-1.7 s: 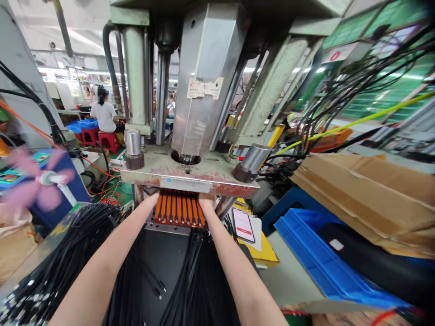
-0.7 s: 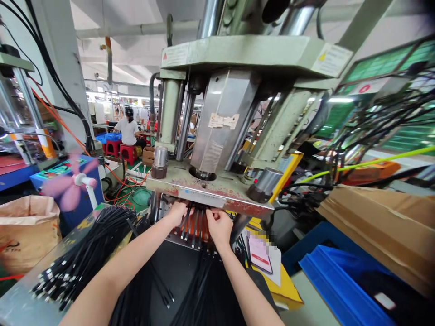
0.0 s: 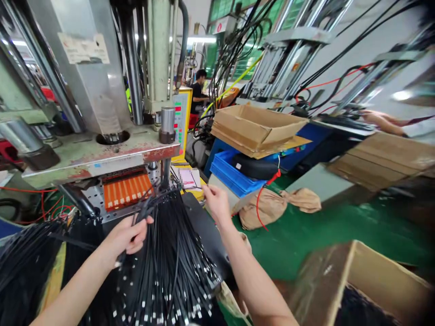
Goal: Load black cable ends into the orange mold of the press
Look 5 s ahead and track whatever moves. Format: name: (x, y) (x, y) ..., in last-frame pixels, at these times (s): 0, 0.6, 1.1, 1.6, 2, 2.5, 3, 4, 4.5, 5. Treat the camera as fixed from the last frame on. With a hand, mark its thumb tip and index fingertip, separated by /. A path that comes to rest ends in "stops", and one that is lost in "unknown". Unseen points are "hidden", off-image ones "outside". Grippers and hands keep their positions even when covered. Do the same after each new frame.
bunch of molded black cables: (141, 217) outside (29, 258) hidden hidden hidden hidden hidden hidden hidden
pair of black cables: (118, 264) (118, 264) (83, 240) (106, 199) (103, 201) (89, 208) (81, 205) stops
left hand: (147, 221)/(150, 224) outside (40, 262)/(29, 256) (110, 215)/(119, 210) (118, 214)/(119, 199) unknown
right hand: (202, 184)/(201, 195) (129, 256)/(126, 250) (106, 237)/(108, 240) (110, 188)/(112, 191) (115, 187)/(112, 187) (125, 194)/(128, 193) (163, 214)/(166, 218) (142, 209)/(139, 214) (120, 200)/(125, 204) (123, 190)/(119, 189)

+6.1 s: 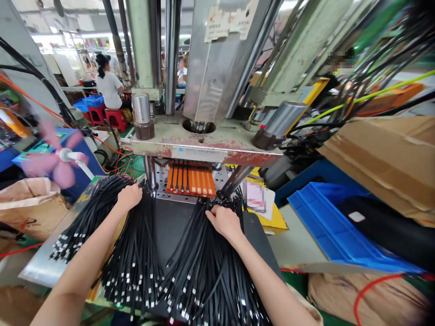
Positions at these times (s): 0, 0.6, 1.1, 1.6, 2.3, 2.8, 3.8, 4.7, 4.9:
pair of black cables: hidden (191, 202) (197, 191) (195, 174) (199, 177) (197, 180) (198, 177) stops
left hand: (141, 189)/(135, 190) (194, 180)/(199, 181) (222, 157)/(216, 159) (215, 138)/(216, 139) (194, 203)/(201, 191) (200, 168)/(200, 165) (191, 175)/(191, 172) (175, 195)/(176, 200) (203, 199)/(205, 203)
right hand: (210, 211)/(214, 217) (190, 207)/(185, 208) (189, 205)/(190, 210) (191, 189)/(190, 190) (198, 173)/(194, 172) (197, 179)/(197, 180) (213, 187)/(211, 184) (227, 221)/(228, 224) (224, 215)/(224, 219)

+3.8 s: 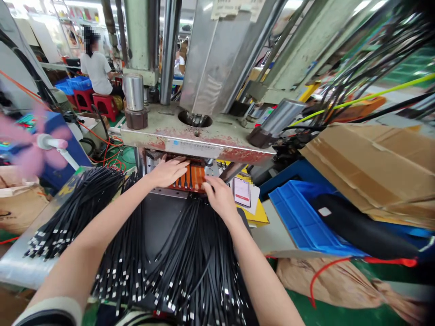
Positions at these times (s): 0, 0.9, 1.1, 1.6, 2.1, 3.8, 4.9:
pair of black cables: hidden hidden hidden (214, 183) (204, 171) stops
left hand: (183, 169)/(184, 167) (167, 190)/(168, 196) (197, 196)/(198, 200) (239, 173)/(219, 177) (204, 184)/(207, 180) (91, 306)/(80, 293) (92, 307)/(80, 304)
right hand: (205, 182)/(203, 180) (216, 215)/(217, 219) (215, 212)/(215, 215) (197, 211)/(194, 213) (201, 166)/(200, 171) outside outside/(234, 302)

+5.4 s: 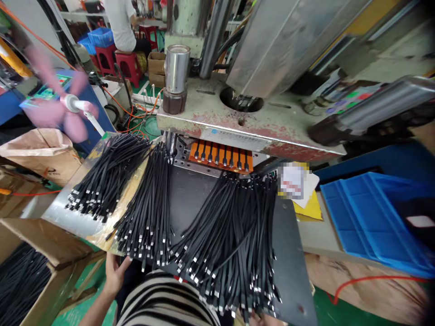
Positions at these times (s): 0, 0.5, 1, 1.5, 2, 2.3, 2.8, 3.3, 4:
pair of black cables: hidden hidden hidden hidden (229, 184) (249, 176) (173, 188) (166, 190) (177, 209)
left hand: (129, 253)/(121, 245) (105, 250)/(102, 244) (143, 194)/(143, 194) (147, 161)/(148, 163) (229, 193)/(217, 190) (293, 196)/(255, 189) (161, 155)/(158, 159) (150, 160)/(145, 150) (196, 163)/(198, 155)

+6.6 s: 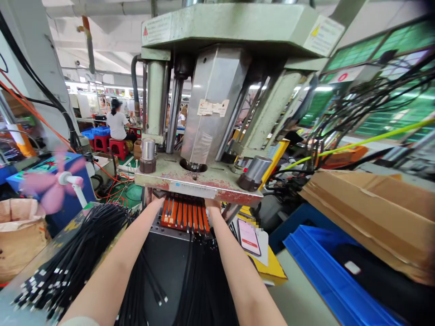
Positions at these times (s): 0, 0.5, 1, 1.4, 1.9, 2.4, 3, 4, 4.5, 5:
pair of black cables: (152, 276) (152, 276) (152, 276) (152, 276) (152, 276) (152, 276) (146, 250) (170, 211) stops
bunch of molded black cables: (185, 214) (184, 215) (186, 215) (195, 237) (198, 260) (144, 245) (92, 231) hidden hidden hidden

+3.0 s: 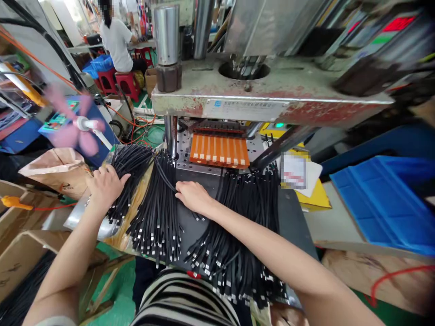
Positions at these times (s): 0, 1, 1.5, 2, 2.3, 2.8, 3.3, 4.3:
pair of black cables: (173, 186) (200, 147) (198, 150) (198, 147) (201, 142) stops
pair of black cables: hidden hidden hidden hidden hidden hidden (225, 165) (216, 144)
left hand: (130, 175)/(110, 170) (197, 173)/(203, 159) (209, 137)/(209, 132) unknown
right hand: (178, 193)/(179, 193) (202, 138)/(202, 137) (205, 147)/(206, 151) (215, 145)/(217, 147) (242, 190)/(249, 197) (249, 183)/(246, 185) (232, 171)/(226, 179) (212, 138)/(212, 144)

